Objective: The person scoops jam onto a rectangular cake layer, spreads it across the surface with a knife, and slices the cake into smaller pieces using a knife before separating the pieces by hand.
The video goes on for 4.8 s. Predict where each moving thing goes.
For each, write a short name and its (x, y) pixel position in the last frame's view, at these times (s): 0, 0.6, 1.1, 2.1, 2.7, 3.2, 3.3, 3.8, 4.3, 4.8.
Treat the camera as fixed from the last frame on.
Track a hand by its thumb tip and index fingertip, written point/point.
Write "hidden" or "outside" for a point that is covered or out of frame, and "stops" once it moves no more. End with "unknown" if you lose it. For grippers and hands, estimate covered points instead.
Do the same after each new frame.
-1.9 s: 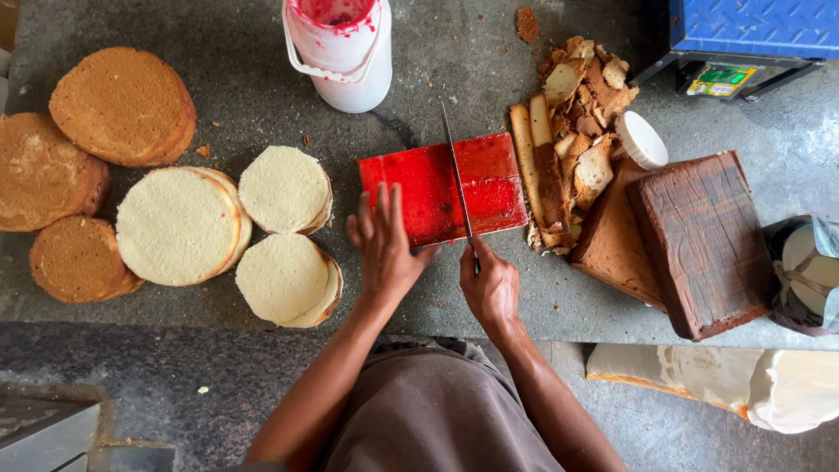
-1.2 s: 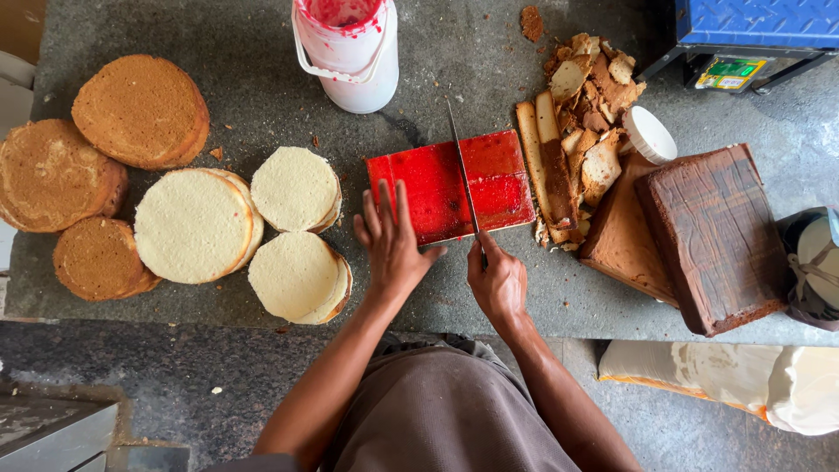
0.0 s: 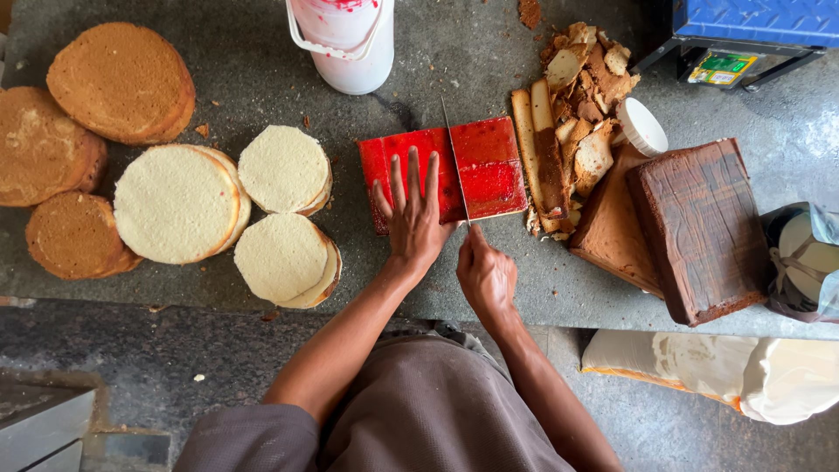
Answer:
long knife with black handle: (461, 185) (467, 216) (489, 290) (425, 180) (424, 183) (424, 191) (426, 195) (446, 196) (444, 181) (441, 186)
left hand: (461, 221)/(428, 155) (455, 223)/(427, 156) (457, 227)/(423, 162) (426, 233)/(367, 181) (426, 231)/(365, 179) (424, 229)/(366, 180) (421, 228)/(366, 178) (437, 239)/(373, 179) (449, 232)/(390, 179) (445, 230)/(389, 177)
right hand: (471, 238)/(470, 225) (472, 243)/(473, 241) (503, 355)/(505, 338) (435, 240)/(440, 230) (432, 243)/(436, 234) (431, 242)/(434, 243) (434, 250)/(437, 246) (448, 265)/(455, 254) (457, 242)/(460, 232) (450, 249)/(455, 237)

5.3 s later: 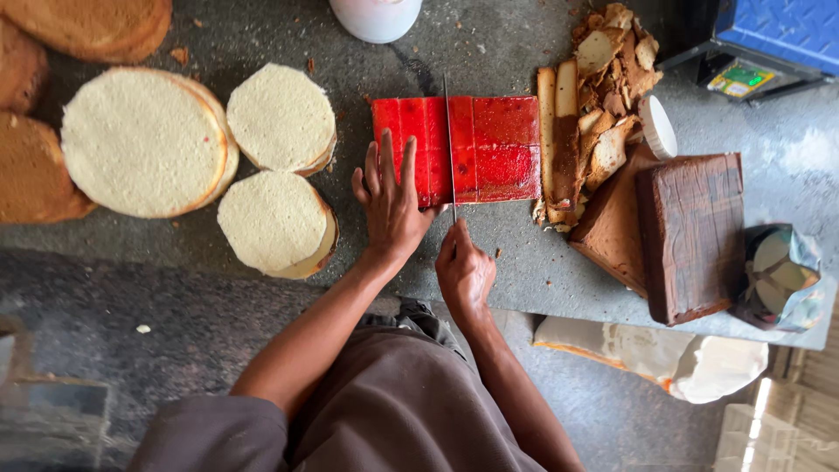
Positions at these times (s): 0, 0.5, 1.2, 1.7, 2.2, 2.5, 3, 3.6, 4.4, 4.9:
long knife with black handle: (452, 168) (453, 215) (500, 202) (484, 152) (486, 147) (487, 151) (481, 171) (475, 217) (495, 157) (499, 158)
left hand: (441, 206)/(405, 138) (435, 214)/(407, 143) (471, 219)/(455, 148) (479, 211)/(458, 139) (478, 212)/(458, 136) (482, 211)/(459, 136) (476, 216)/(457, 136) (470, 216)/(462, 138) (495, 212)/(483, 137) (497, 210)/(483, 139)
right hand: (451, 229)/(457, 218) (448, 257)/(450, 252) (497, 273)/(506, 258) (495, 213)/(499, 199) (495, 211)/(501, 198) (495, 216)/(501, 201) (491, 232)/(494, 218) (482, 266)/(485, 253) (511, 222)/(514, 207) (514, 223)/(517, 207)

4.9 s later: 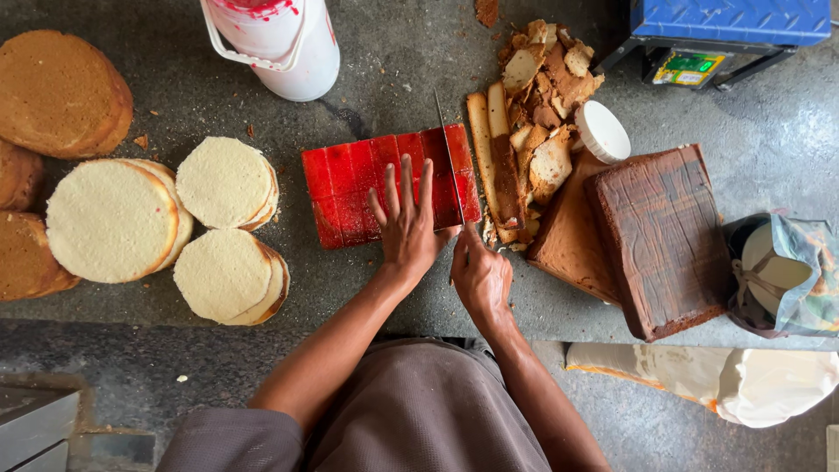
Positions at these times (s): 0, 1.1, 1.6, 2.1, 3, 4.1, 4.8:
long knife with black handle: (454, 177) (455, 213) (471, 275) (513, 206) (488, 199) stops
white plastic jam jar with handle: (282, 45) (282, 45) (282, 45) (282, 45) (282, 45) (320, 39) (336, 18)
round white jar lid: (603, 131) (603, 131) (603, 131) (603, 131) (649, 84) outside outside
left hand: (455, 226)/(418, 160) (432, 232)/(422, 159) (431, 235)/(411, 161) (322, 159)/(277, 151) (294, 136)/(279, 138) (257, 148)/(262, 135) (257, 140)/(256, 119)
right hand: (463, 236)/(467, 221) (456, 258)/(455, 256) (475, 343)/(480, 327) (491, 284)/(503, 275) (686, 77)/(697, 68) outside outside

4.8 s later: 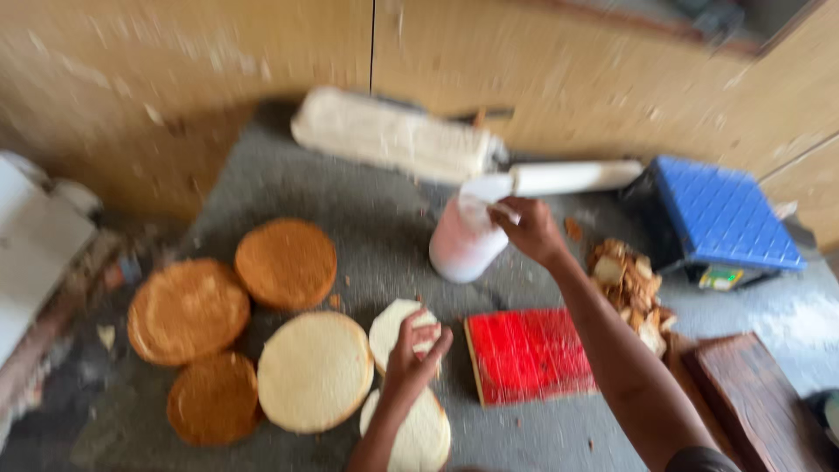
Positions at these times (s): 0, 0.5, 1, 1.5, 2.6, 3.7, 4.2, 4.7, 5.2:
white plastic jam jar with handle: (469, 236) (489, 232) outside hidden hidden hidden hidden hidden hidden
round white jar lid: (486, 194) (543, 176) hidden hidden hidden hidden hidden hidden hidden
row of red jam-topped cake slices: (527, 333) (527, 333) (527, 333) (527, 333) (494, 313) (477, 277) (498, 267) (505, 266) (495, 205)
left hand: (448, 334)/(426, 312) (546, 260)/(452, 178) unknown
right hand: (493, 216)/(494, 211) (532, 274)/(540, 245) (703, 259)/(744, 220) (687, 349)/(697, 338) (545, 283)/(542, 287) (434, 220)/(423, 221) (666, 245)/(673, 244) (558, 291)/(578, 242) (526, 219)/(565, 181)

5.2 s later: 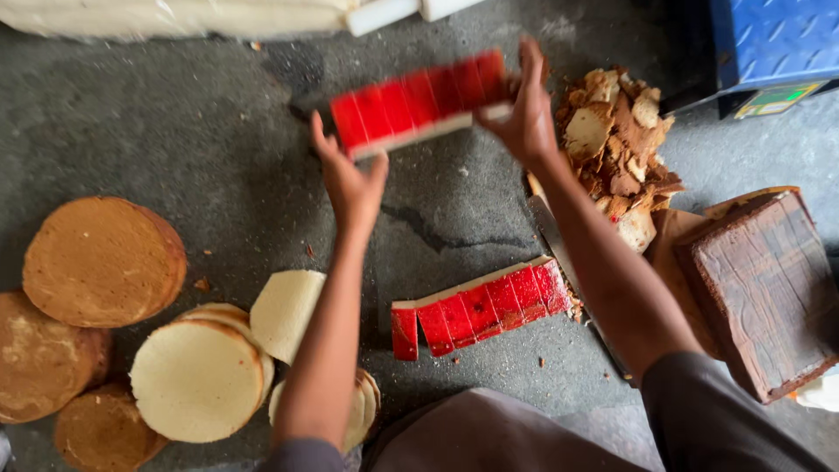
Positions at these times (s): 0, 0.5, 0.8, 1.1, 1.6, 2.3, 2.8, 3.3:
row of red jam-topped cake slices: (481, 309) (481, 309) (468, 299) (463, 291) (430, 138) (446, 115) stops
left hand: (383, 148)/(310, 115) (423, 342)/(369, 306) (438, 361)/(364, 299) (443, 346)/(380, 304) (400, 181)/(314, 145) (313, 293)/(265, 246) (307, 304)/(272, 261) (333, 294)/(304, 244)
right hand: (475, 108)/(524, 31) (535, 310)/(566, 256) (521, 339)/(551, 252) (508, 325)/(530, 250) (477, 165)/(521, 93) (418, 306)/(420, 278) (340, 245)/(317, 240) (521, 282)/(512, 264)

